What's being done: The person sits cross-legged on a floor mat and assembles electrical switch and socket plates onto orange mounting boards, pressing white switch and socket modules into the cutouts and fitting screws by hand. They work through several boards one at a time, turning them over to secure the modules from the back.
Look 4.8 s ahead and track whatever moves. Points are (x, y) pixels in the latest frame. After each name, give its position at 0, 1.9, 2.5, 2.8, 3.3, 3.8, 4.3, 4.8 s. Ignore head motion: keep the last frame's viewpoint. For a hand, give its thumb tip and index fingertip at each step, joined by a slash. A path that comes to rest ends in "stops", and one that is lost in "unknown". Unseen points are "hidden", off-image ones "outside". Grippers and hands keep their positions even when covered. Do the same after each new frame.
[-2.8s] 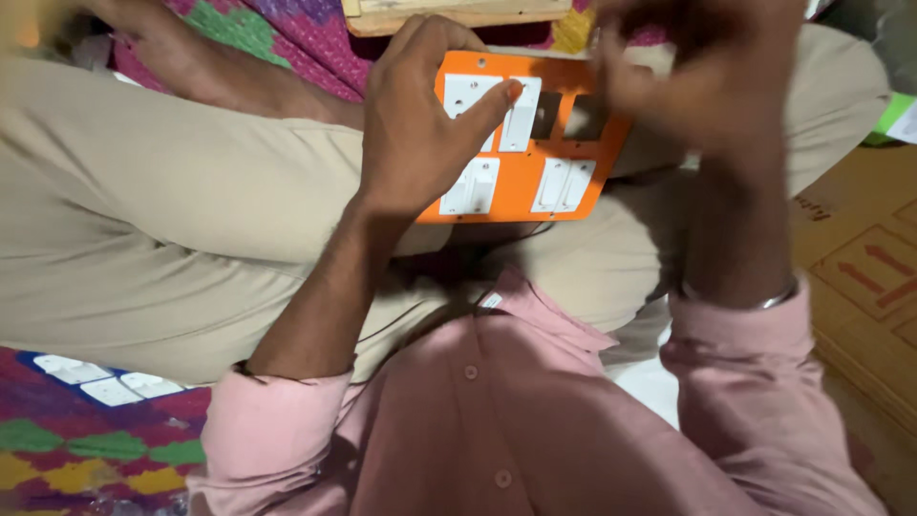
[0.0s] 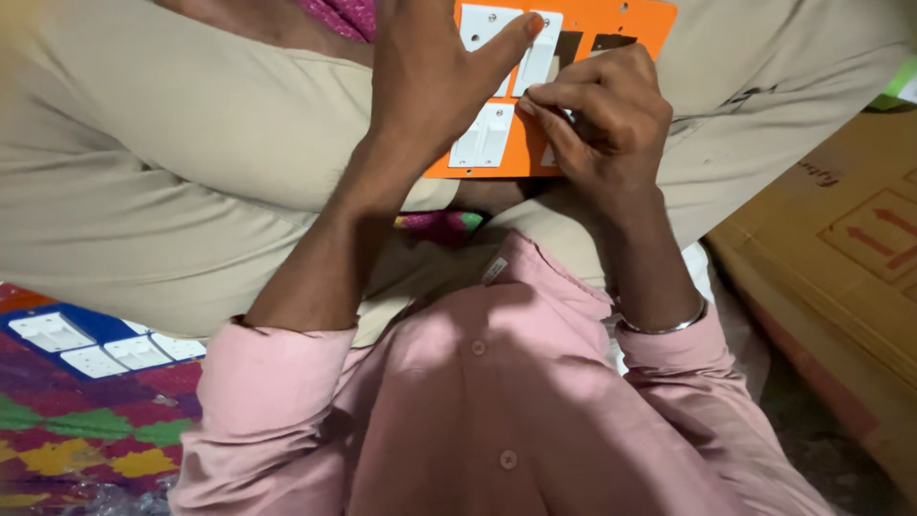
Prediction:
orange mounting board: (537, 83) (515, 87) outside outside outside outside outside outside
right hand: (525, 104)/(541, 93) (531, 102)/(540, 5) (625, 9)/outside (598, 59)/(589, 27) (567, 77)/(588, 18) (471, 160)/(486, 17) outside outside

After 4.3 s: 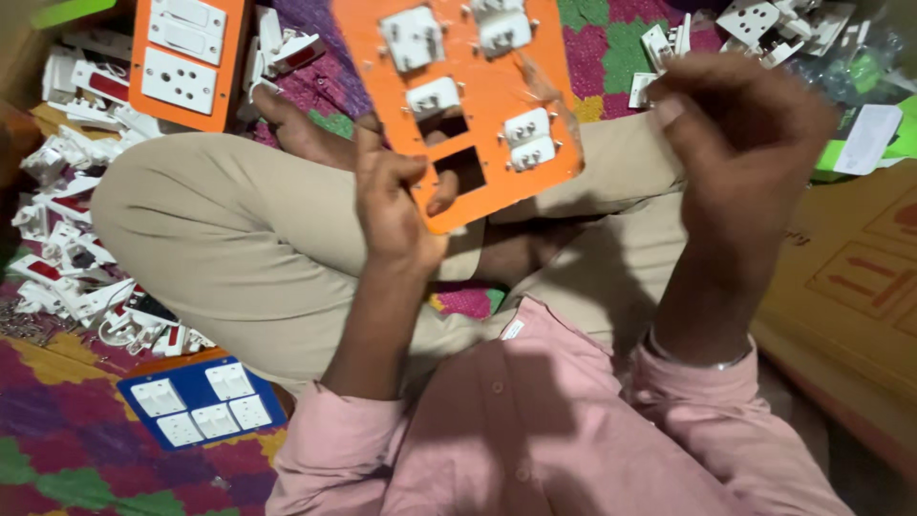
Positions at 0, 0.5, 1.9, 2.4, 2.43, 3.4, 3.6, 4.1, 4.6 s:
orange mounting board: (461, 89) (296, 48) (473, 111) (479, 117) (479, 118) (487, 126) stops
left hand: (412, 160)/(387, 110) (276, 143)/(232, 83) (424, 191)/(399, 149) (433, 192)/(407, 151) (433, 192)/(408, 150) (428, 188)/(401, 146) (430, 190)/(403, 155) (430, 190)/(405, 149) (426, 192)/(398, 144)
right hand: (633, 112)/(639, 80) (508, 77)/(503, 71) (481, 121)/(497, 91) (492, 123)/(499, 110) (492, 123)/(499, 110) (490, 136)/(504, 116) (486, 126)/(496, 108) (487, 135)/(512, 115) (478, 163)/(512, 127)

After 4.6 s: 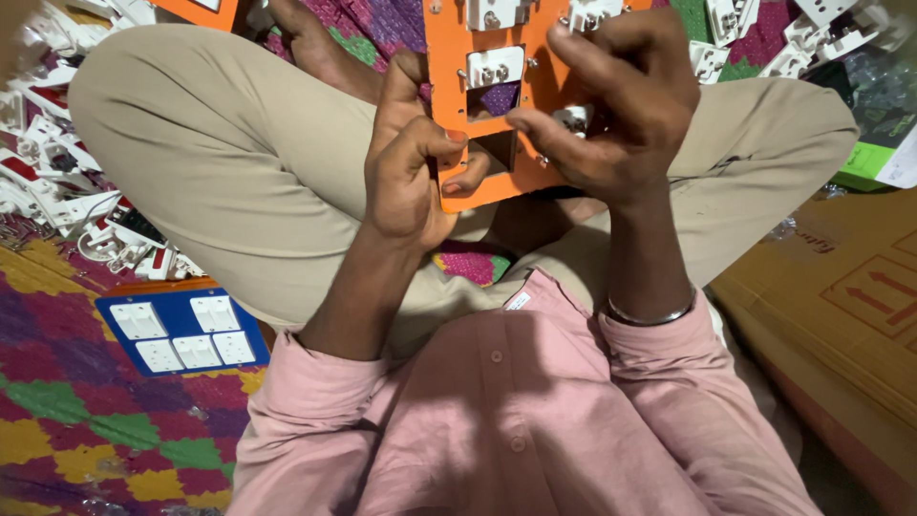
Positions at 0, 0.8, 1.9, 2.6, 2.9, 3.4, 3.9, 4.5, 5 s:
orange mounting board: (527, 75) (525, 69) outside outside (445, 13) (476, 29) (473, 37) (468, 43) (481, 43)
left hand: (449, 137)/(427, 76) (447, 134)/(424, 79) (307, 95)/outside (332, 102)/(289, 29) (400, 108)/(364, 63) (443, 117)/(415, 70) (450, 114)/(425, 75) (450, 118)/(434, 79) (467, 121)/(452, 79)
right hand: (513, 109)/(559, 73) (507, 124)/(556, 76) outside (539, 0)/outside outside (454, 74)/(463, 13) (462, 80)/(468, 52) (466, 63)/(486, 37) (488, 59)/(525, 29)

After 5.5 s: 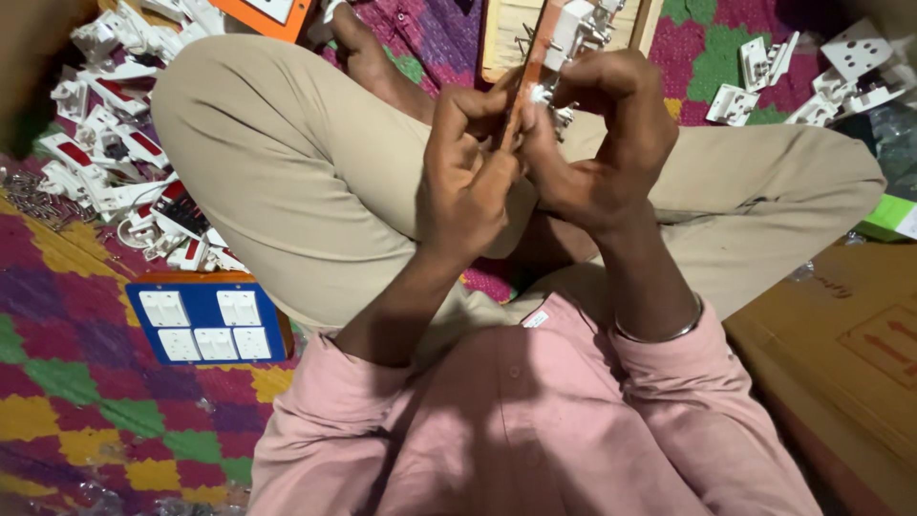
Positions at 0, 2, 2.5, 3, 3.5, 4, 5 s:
orange mounting board: (542, 69) (552, 78) (453, 42) (500, 36) (638, 143) (567, 81) (548, 66)
white rocker switch module: (754, 62) (754, 62) (753, 61) (753, 61) (731, 91) (709, 122) (723, 166)
left hand: (517, 139)/(507, 114) (497, 131)/(484, 89) (405, 119)/(389, 64) (455, 147)/(446, 109) (586, 257)/(624, 215) (488, 147)/(501, 113) (493, 149)/(503, 162)
right hand: (533, 101)/(575, 69) (645, 76)/(690, 50) unknown

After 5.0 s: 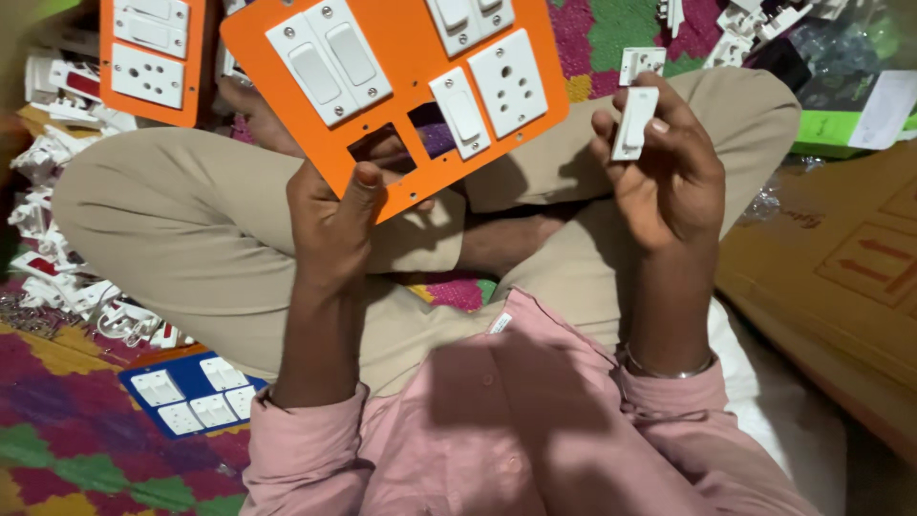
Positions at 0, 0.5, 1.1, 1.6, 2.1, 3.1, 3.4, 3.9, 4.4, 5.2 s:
orange mounting board: (401, 79) (441, 83) (448, 93) (462, 107) (463, 89) (255, 99) (199, 80) (211, 83) (239, 84) (322, 74)
white rocker switch module: (633, 123) (496, 156) (470, 131) (479, 155) (471, 150) (289, 152) (235, 144) (247, 146) (282, 138) (357, 131)
left hand: (367, 168)/(397, 176) (428, 179)/(433, 160) (438, 194)/(448, 197) (421, 184)/(440, 180) (470, 194)/(447, 170) (323, 192)/(313, 151) (274, 188)/(232, 136) (283, 188)/(236, 138) (306, 175)/(261, 117) (376, 161)/(345, 113)
right hand: (656, 125)/(646, 79) (520, 159)/(531, 149) (478, 144)/(495, 134) (605, 67)/(593, 107) (592, 78)/(548, 98) outside/(576, 3) (490, 69)/(488, 59) (457, 64)/(456, 47) (435, 38)/(442, 26) (501, 16)/(496, 1)

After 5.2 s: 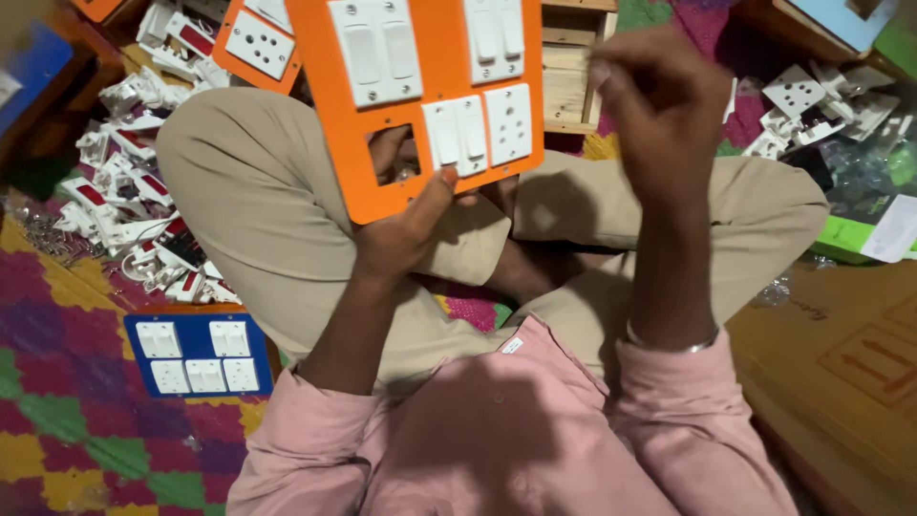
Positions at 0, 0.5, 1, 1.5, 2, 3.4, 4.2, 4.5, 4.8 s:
orange mounting board: (423, 83) (470, 103) (486, 112) (486, 115) (490, 118) (405, 82) (421, 90) (437, 103) (442, 101)
white rocker switch module: (443, 139) (478, 159) (486, 166) (484, 167) (485, 173) (410, 130) (431, 141) (451, 144) (460, 141)
left hand: (448, 171)/(430, 122) (477, 191)/(459, 151) (483, 198)/(468, 159) (481, 198)/(472, 155) (480, 204)/(476, 160) (416, 163)/(396, 115) (423, 183)/(414, 125) (443, 189)/(425, 135) (448, 193)/(431, 140)
right hand: (598, 71)/(598, 59) (495, 144)/(497, 128) (512, 154)/(503, 135) (503, 157)/(507, 146) (502, 159)/(508, 144) unknown

